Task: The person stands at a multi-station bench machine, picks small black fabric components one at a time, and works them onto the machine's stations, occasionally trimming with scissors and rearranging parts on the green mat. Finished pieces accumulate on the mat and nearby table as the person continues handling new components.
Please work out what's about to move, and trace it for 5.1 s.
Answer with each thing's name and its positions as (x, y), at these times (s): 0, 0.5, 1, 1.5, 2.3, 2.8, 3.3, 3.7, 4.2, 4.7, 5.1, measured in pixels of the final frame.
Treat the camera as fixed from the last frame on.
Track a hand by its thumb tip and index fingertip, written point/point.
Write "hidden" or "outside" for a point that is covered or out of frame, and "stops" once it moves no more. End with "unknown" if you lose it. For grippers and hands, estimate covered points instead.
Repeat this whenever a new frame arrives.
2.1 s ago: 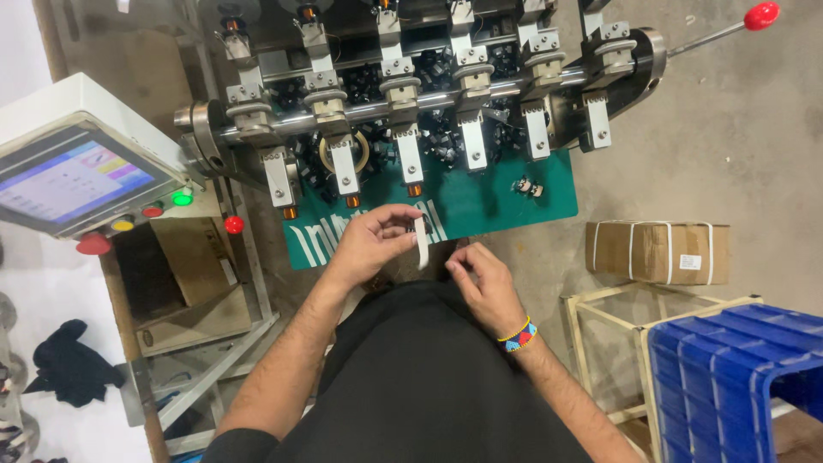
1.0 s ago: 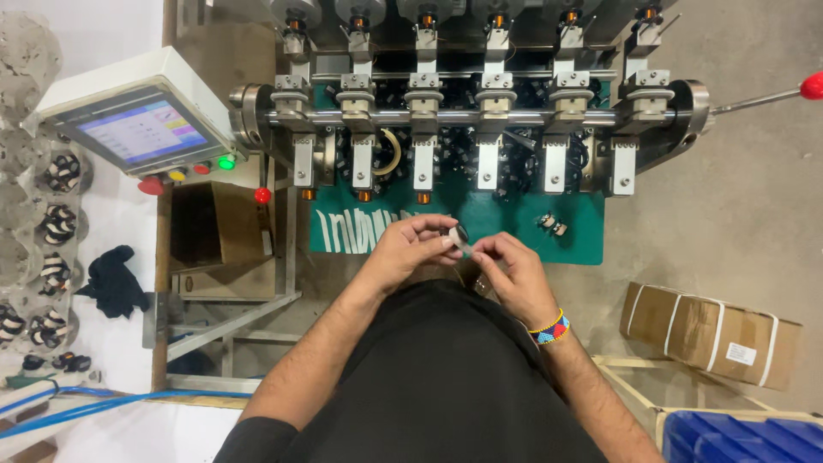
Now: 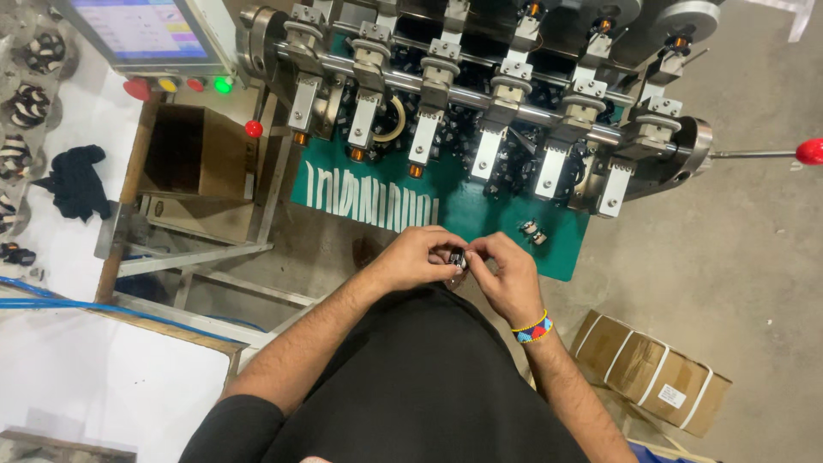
small black bobbin with copper coil: (457, 258) (487, 242) (520, 230) stops
small black bobbin with copper coil: (415, 170) (415, 170) (416, 174) (401, 207) (481, 252) (496, 230) (442, 221) (391, 203) (362, 194) (410, 210) (454, 224)
white tape strip: (435, 212) (435, 212) (435, 212) (435, 212) (435, 212) (435, 212) (435, 212) (435, 212) (429, 224) (454, 257) (453, 240)
left hand: (454, 268)/(463, 246) (423, 221)/(415, 207) (376, 214)/(381, 193) (406, 227)/(420, 204) (471, 265)/(472, 241) (478, 247)/(487, 219) (440, 244)/(449, 221) (396, 221)/(404, 201) (367, 211)/(372, 190) (450, 241)/(464, 211) (441, 232)/(450, 218)
right hand: (468, 253)/(470, 248) (480, 233)/(488, 225) (436, 179)/(422, 180) (435, 217)/(416, 240) (507, 260)/(501, 264) (488, 272)/(483, 274) (450, 245)/(447, 253) (417, 244)/(418, 239) (425, 206)/(426, 203) (462, 231)/(468, 213) (465, 251)/(465, 249)

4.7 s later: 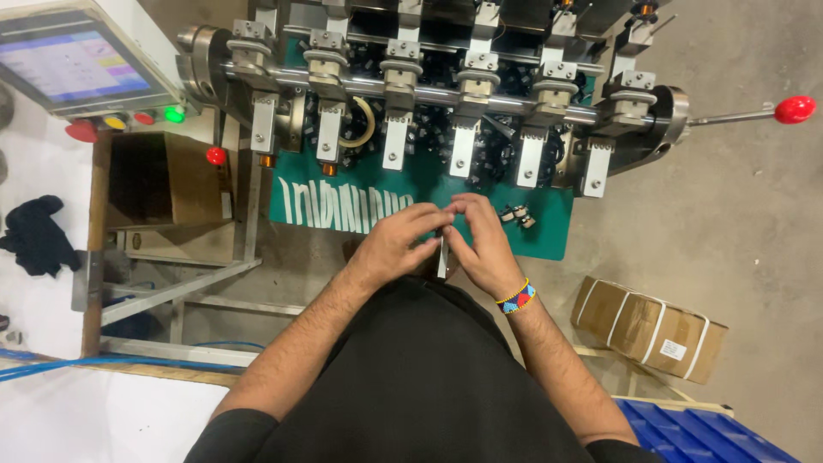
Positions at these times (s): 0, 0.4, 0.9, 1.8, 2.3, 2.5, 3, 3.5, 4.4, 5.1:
small black bobbin with copper coil: (395, 219) (437, 226) (382, 244) (388, 231) (441, 247) (453, 244) (490, 247) (499, 224) stops
small black bobbin with copper coil: (329, 168) (329, 168) (329, 168) (329, 168) (329, 168) (329, 168) (329, 168) (329, 168) (356, 218) (426, 216)
white tape strip: (444, 257) (441, 239) (384, 245) hidden hidden hidden hidden hidden hidden hidden
left hand: (437, 243)/(447, 211) (427, 234)/(434, 217) (380, 253)/(390, 225) (391, 247)/(392, 201) (439, 263)/(449, 229) (455, 254)/(452, 232) (419, 194)/(395, 179) (293, 164)/(294, 163) (352, 231)/(366, 207) (420, 227)/(423, 202)
right hand: (447, 230)/(451, 211) (454, 249)/(453, 246) (412, 234)/(417, 213) (405, 235)/(411, 215) (454, 242)/(456, 238) (468, 248)/(463, 234) (487, 248)/(492, 240) (433, 224)/(445, 199) (390, 219)/(372, 251) (411, 250)/(409, 260)

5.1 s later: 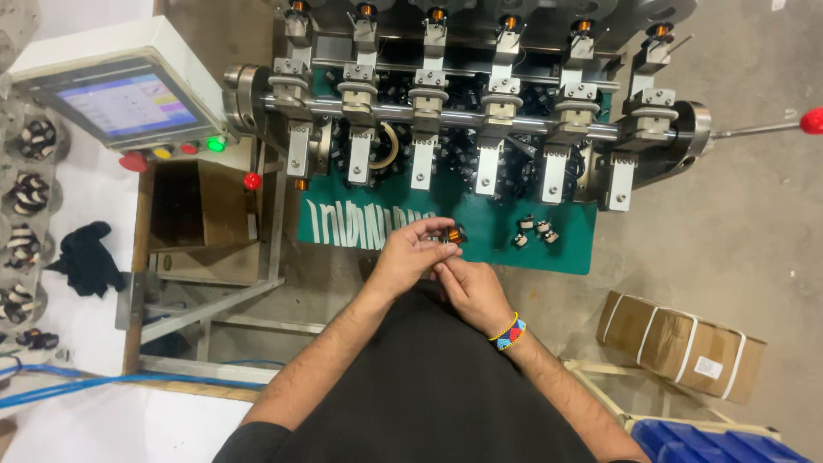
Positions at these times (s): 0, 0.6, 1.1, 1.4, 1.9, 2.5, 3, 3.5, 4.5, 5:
small black bobbin with copper coil: (453, 234) (398, 252) (389, 240) (379, 235) (390, 261) (458, 262) (522, 275) (499, 262) (491, 233) (468, 221)
white tape strip: (432, 231) (431, 235) (406, 272) (408, 256) (395, 259) hidden hidden hidden hidden hidden
left hand: (446, 245)/(448, 220) (401, 265)/(392, 242) (399, 257)/(401, 216) (396, 252)/(400, 226) (385, 259)/(405, 254) (441, 276)/(465, 229) (472, 281)/(483, 258) (481, 269)/(482, 254) (313, 148)/(302, 137) (312, 191)/(320, 196)
right hand: (439, 267)/(436, 277) (419, 208)/(420, 202) (407, 250)/(408, 232) (412, 282)/(410, 278) (414, 259)/(419, 242) (456, 260)/(459, 256) (513, 273)/(515, 266) (501, 276)/(497, 256) (485, 232)/(503, 221) (317, 188)/(315, 184)

